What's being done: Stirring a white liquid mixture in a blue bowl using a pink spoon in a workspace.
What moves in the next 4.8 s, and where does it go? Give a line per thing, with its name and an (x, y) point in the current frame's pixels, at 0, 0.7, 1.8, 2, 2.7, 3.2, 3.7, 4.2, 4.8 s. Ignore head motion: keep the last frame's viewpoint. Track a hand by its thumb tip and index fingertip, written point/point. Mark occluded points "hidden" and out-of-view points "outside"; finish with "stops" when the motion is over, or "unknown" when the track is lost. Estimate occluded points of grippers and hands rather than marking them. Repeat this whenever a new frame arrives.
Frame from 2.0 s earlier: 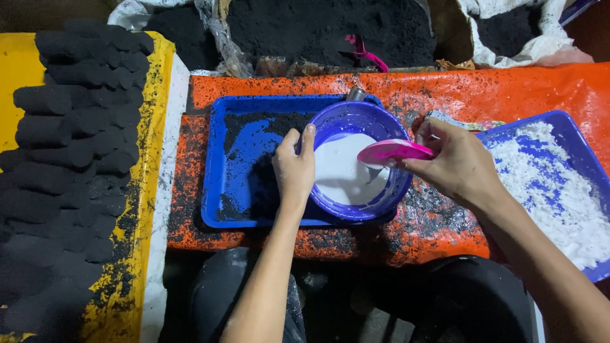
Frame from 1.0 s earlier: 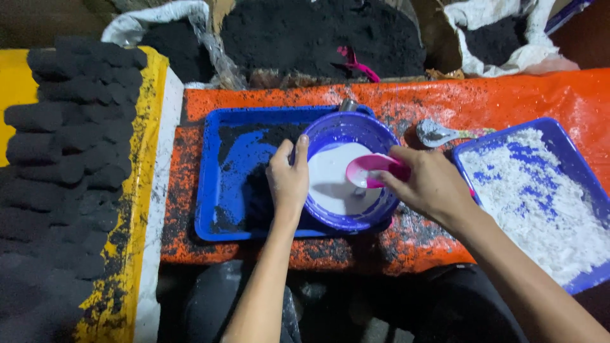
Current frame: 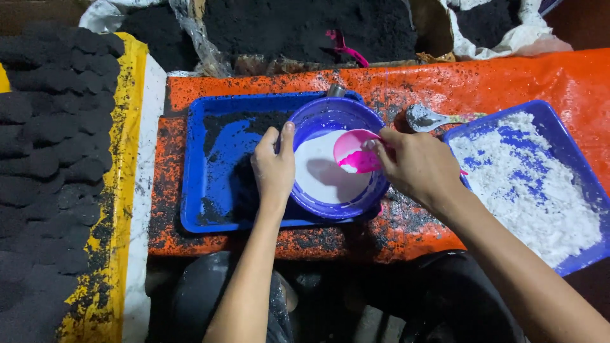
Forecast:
round blue-purple bowl: (340, 158) (339, 160) (334, 162) (333, 163) (334, 160) (332, 164) (321, 165) (316, 187) (310, 183)
pink plastic spoon: (369, 152) (360, 153) (362, 140) (359, 160) (341, 169) (361, 159) (332, 169) (307, 166) hidden
left hand: (289, 127)/(286, 154) (291, 127)/(288, 154) (293, 129)/(288, 154) (292, 129)/(287, 156) (290, 126)/(285, 153) (285, 130)/(283, 157) (271, 135)/(265, 147) (344, 241)/(346, 236) (372, 218)/(356, 209)
right hand: (376, 148)/(385, 156) (367, 168)/(373, 165) (381, 150)/(379, 140) (368, 166)/(373, 168) (367, 173)/(352, 166) (374, 168)/(375, 171) (358, 174)/(359, 175) (300, 182)/(316, 178) (301, 187)/(319, 192)

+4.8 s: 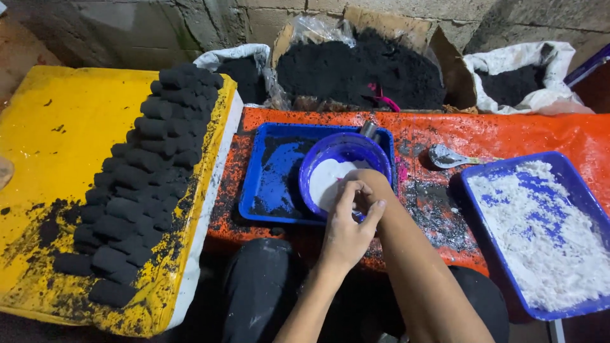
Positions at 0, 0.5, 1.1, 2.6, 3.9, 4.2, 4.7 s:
round blue-purple bowl: (343, 175) (351, 178) (368, 183) (361, 186) stops
pink plastic spoon: hidden hidden (367, 190) (370, 172) (385, 165) (377, 165) (360, 168)
left hand: (384, 203)/(373, 198) (391, 210)/(384, 216) (328, 178)/(321, 180) (331, 169)/(321, 165) (328, 171)/(324, 169) (327, 173)/(324, 172) (327, 170)/(326, 173)
right hand: (334, 195)/(348, 203) (342, 195)/(360, 200) (371, 196)/(379, 200) (378, 171)/(378, 175) (397, 177)/(399, 175) (383, 173)/(389, 175) (365, 176)/(368, 179)

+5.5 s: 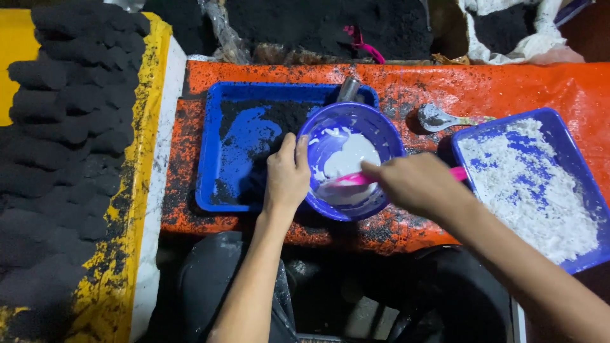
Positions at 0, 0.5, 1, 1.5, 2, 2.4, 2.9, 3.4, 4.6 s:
pink plastic spoon: (353, 181) (354, 129) (370, 148) (376, 164) (369, 174) (359, 177) (364, 180) (367, 186) (357, 183)
right hand: (385, 176)/(364, 169) (381, 133)/(373, 121) (395, 155)/(382, 135) (388, 172)/(387, 167) (379, 184)/(385, 190) (363, 190)/(374, 200) (374, 190)/(372, 180) (402, 196)/(388, 184) (372, 202)/(375, 197)

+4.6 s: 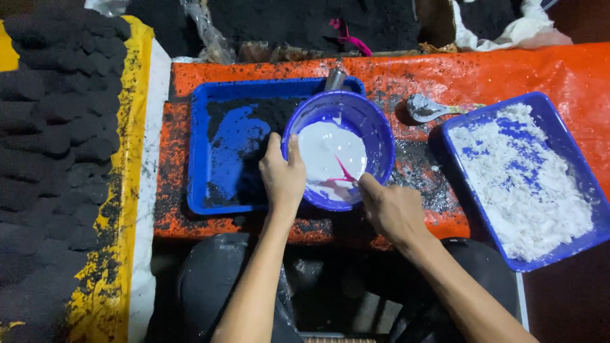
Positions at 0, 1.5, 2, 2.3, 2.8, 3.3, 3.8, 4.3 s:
pink plastic spoon: (347, 178) (361, 154) (373, 135) (382, 118) (402, 95) (402, 108) (407, 107) (419, 99)
left hand: (293, 138)/(291, 153) (293, 136)/(291, 144) (290, 139)/(291, 150) (289, 136)/(269, 136) (286, 136)/(271, 138) (286, 137)/(271, 138) (287, 136)/(285, 155) (286, 138)/(285, 159)
right hand: (363, 197)/(365, 191) (392, 176)/(392, 175) (416, 163)/(416, 165) (425, 147)/(442, 163) (456, 124)/(477, 150) (457, 132)/(480, 157) (463, 130)/(470, 151) (478, 121)/(498, 142)

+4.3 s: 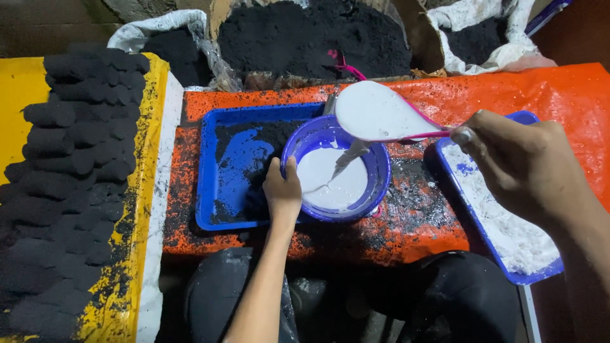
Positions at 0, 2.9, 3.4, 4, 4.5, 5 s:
pink plastic spoon: (405, 120) hidden hidden (391, 124) (399, 137) (346, 144)
left hand: (288, 157)/(288, 176) (297, 152)/(284, 156) (298, 156)/(287, 158) (291, 158)/(276, 158) (292, 160)/(293, 176) (292, 162)/(283, 160)

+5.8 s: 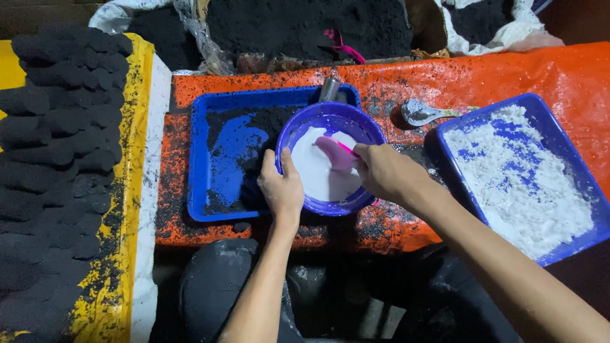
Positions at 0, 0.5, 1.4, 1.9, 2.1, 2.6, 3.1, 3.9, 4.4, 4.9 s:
pink plastic spoon: (341, 154) (334, 178) (326, 151) (340, 175) (347, 131) (357, 144) (372, 159) (354, 177) (341, 176) (341, 171)
left hand: (285, 153)/(286, 169) (287, 148)/(287, 163) (286, 144)/(285, 148) (284, 139)/(290, 152) (288, 138)/(290, 156) (288, 143)/(289, 159) (284, 145)/(287, 160) (283, 143)/(287, 164) (281, 143)/(286, 164) (286, 136)/(288, 147)
right hand: (359, 164)/(353, 158) (366, 184)/(346, 173) (339, 156)/(337, 154) (377, 182)/(358, 165) (373, 137)/(365, 117) (394, 155)/(380, 145) (387, 169)/(387, 170) (358, 181)/(364, 195) (344, 183)/(346, 196) (346, 175)/(337, 185)

